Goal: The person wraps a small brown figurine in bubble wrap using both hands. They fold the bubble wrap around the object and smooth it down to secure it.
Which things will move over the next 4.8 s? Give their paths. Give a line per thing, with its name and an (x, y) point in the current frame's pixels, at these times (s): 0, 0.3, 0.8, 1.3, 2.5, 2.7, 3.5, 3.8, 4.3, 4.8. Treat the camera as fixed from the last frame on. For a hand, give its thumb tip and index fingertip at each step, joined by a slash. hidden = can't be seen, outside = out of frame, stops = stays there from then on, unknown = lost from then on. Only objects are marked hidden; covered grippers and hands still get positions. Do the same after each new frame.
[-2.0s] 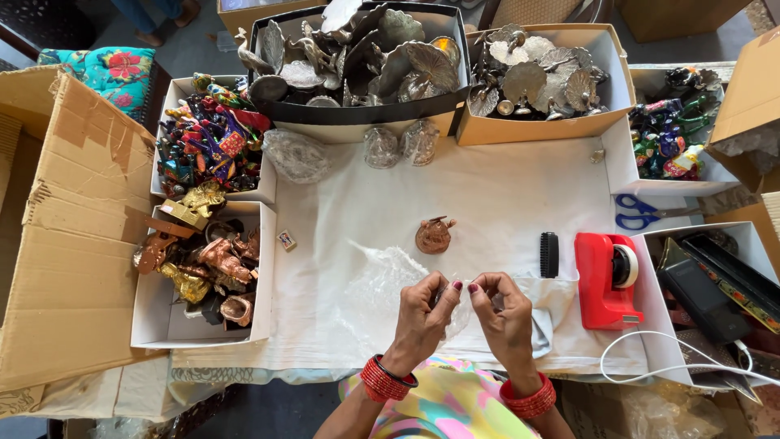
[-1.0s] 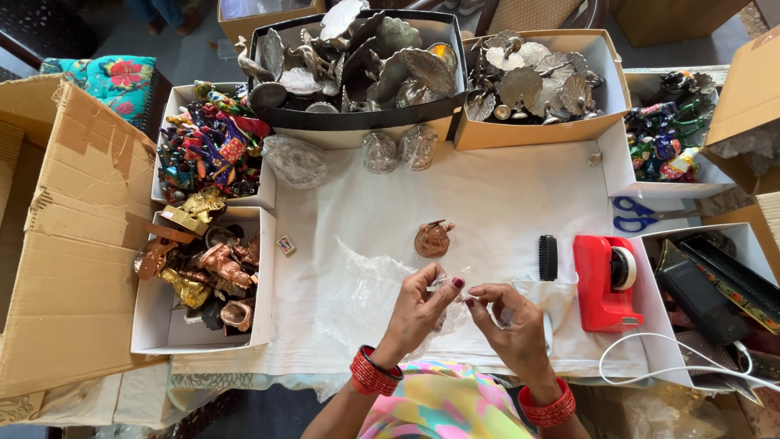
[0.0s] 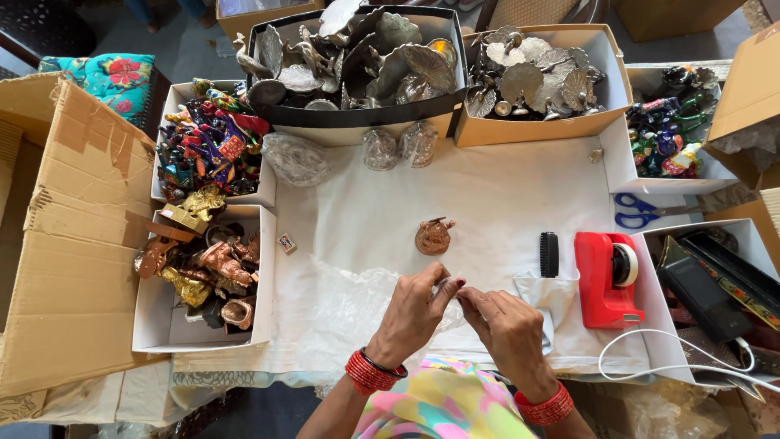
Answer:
clear bubble wrap sheet: (366, 311) (364, 311) (372, 311) (371, 305) (372, 313) (373, 314) (377, 315) (383, 296) (415, 262) (399, 266)
left hand: (460, 281)/(445, 286) (469, 302)/(456, 288) (456, 287)/(463, 291) (450, 281)/(450, 297) (462, 287)/(456, 291) (463, 287)/(457, 286) (463, 287)/(462, 296) (467, 326)/(450, 279) (409, 295)/(392, 294) (411, 248)/(406, 256)
right hand: (464, 305)/(465, 291) (467, 308)/(471, 287) (471, 298)/(468, 278) (476, 302)/(481, 299) (499, 301)/(502, 299) (504, 293)/(514, 251) (490, 290)/(489, 297) (516, 283)/(516, 288) (545, 272)/(546, 273) (534, 286)/(530, 278)

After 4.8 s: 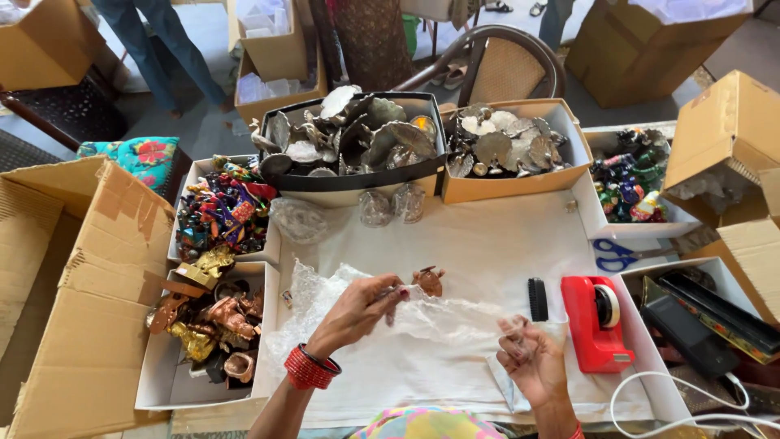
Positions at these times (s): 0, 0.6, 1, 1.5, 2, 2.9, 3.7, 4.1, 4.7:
clear bubble wrap sheet: (396, 311) (392, 344) (438, 332) (436, 314) (415, 325) (383, 291) (406, 267) (380, 257) (425, 266)
left hand: (405, 291)/(402, 299) (457, 310)/(445, 326) (385, 301)/(383, 295) (386, 243)/(393, 250) (428, 283)/(436, 285) (449, 320)/(435, 315) (401, 255)/(405, 253) (405, 227)/(406, 211) (382, 278)/(412, 252)
right hand: (525, 331)/(521, 323) (455, 322)/(451, 319) (506, 309)/(498, 320) (509, 315)/(498, 321) (484, 340)/(477, 344) (457, 304)/(455, 284) (510, 274)/(509, 269) (506, 272)/(508, 268) (520, 263)/(525, 262)

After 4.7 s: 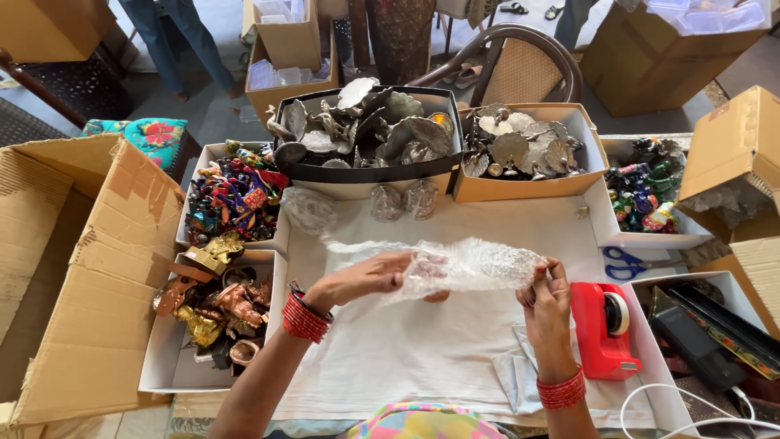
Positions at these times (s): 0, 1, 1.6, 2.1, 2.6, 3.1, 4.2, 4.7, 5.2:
clear bubble wrap sheet: (439, 268) (404, 258) (397, 284) (354, 272) (394, 362) (400, 351) (368, 313) (347, 286) (366, 273)
left hand: (398, 280)/(426, 253) (407, 300)/(416, 285) (411, 307)/(419, 284) (424, 318)/(414, 293) (428, 340)/(427, 324) (431, 313)/(430, 307) (447, 335)/(449, 303) (445, 338)/(449, 293) (466, 398)/(470, 392)
right hand: (534, 269)/(539, 268) (531, 277)/(535, 276) (526, 289)/(527, 288) (496, 302)/(512, 275) (468, 333)/(464, 336) (480, 318)/(473, 318) (475, 332)/(476, 319) (461, 343)/(453, 330) (466, 308)/(463, 295)

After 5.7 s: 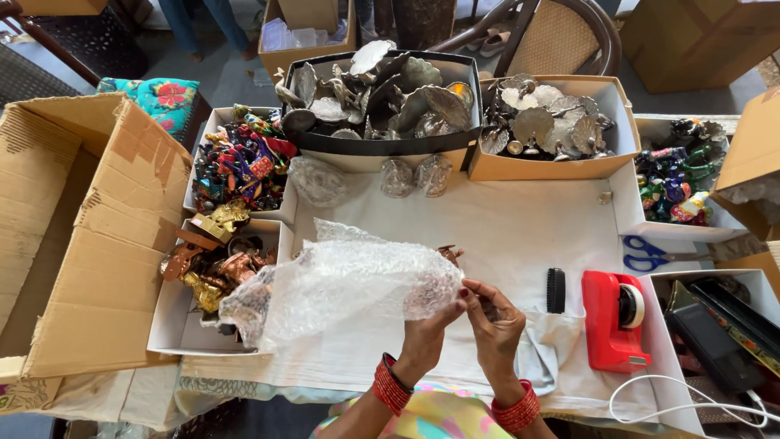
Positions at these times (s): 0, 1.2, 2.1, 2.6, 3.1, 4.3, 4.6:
clear bubble wrap sheet: (347, 280) (378, 259) (353, 264) (355, 253) (361, 260) (360, 259) (366, 251)
left hand: (459, 303)/(454, 281) (445, 280)/(449, 268) (439, 272)/(447, 267) (444, 276)/(450, 266) (445, 279)/(451, 275) (435, 268)/(441, 262) (418, 270)/(432, 256)
right hand: (467, 293)/(468, 279) (458, 272)/(459, 263) (463, 273)/(452, 268) (454, 272)/(455, 267) (458, 261)/(445, 271) (465, 252)/(461, 253) (459, 250)/(453, 252)

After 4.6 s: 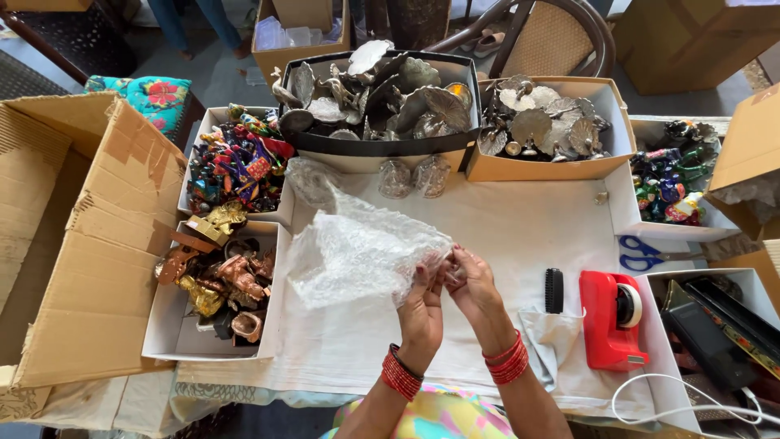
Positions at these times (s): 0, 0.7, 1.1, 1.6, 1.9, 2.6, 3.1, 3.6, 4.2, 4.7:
clear bubble wrap sheet: (366, 250) (347, 259) (347, 267) (386, 259) (374, 264) (388, 245) (377, 265) (364, 288) (368, 259) (370, 268)
left hand: (418, 268)/(432, 254) (425, 267)/(433, 256) (454, 284)/(457, 269) (449, 273)/(447, 269) (440, 273)/(437, 269) (420, 267)/(414, 268) (425, 277)/(420, 272) (419, 280)/(417, 269) (425, 288)/(426, 284) (430, 276)/(425, 256)
right hand: (458, 248)/(452, 250) (453, 258)/(453, 254) (461, 252)/(461, 251) (469, 249)/(468, 247) (466, 245)/(467, 244) (465, 260)/(450, 260) (445, 257)/(443, 260) (447, 251)/(447, 246) (452, 267)/(448, 257) (450, 253)/(441, 241)

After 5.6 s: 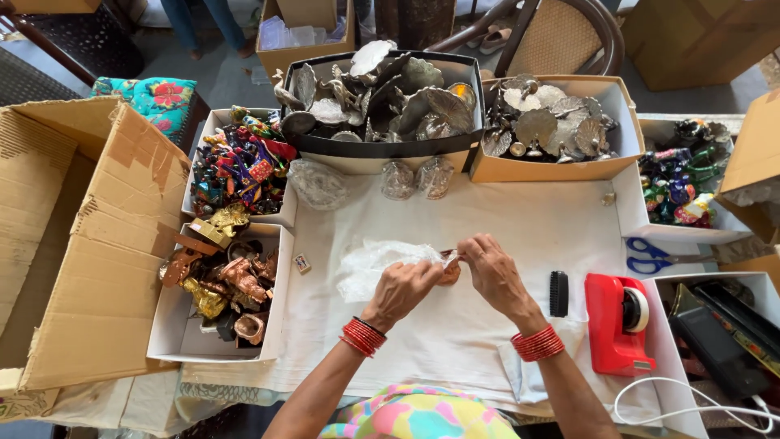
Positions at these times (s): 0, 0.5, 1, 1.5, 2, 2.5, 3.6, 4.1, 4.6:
clear bubble wrap sheet: (380, 266) (375, 235) (361, 251) (368, 303) (346, 246) (390, 246) (422, 223) (430, 249) (436, 245)
small piece of clear tape: hidden hidden hidden hidden (484, 241) (533, 309) hidden (510, 278) (482, 262)
left hand: (432, 275)/(432, 271) (386, 265)/(386, 283) (420, 290)/(413, 273) (420, 265)/(422, 271) (337, 233)/(348, 238) (367, 229)/(380, 221) (415, 218)/(422, 218) (480, 310)/(478, 308) (474, 267)/(471, 254)
right hand: (465, 257)/(464, 250) (457, 268)/(457, 268) (439, 279)/(437, 282) (446, 265)/(445, 266) (492, 245)/(491, 252) (532, 301)/(535, 305) (518, 320)/(515, 320) (512, 269)/(518, 268) (488, 266)/(489, 248)

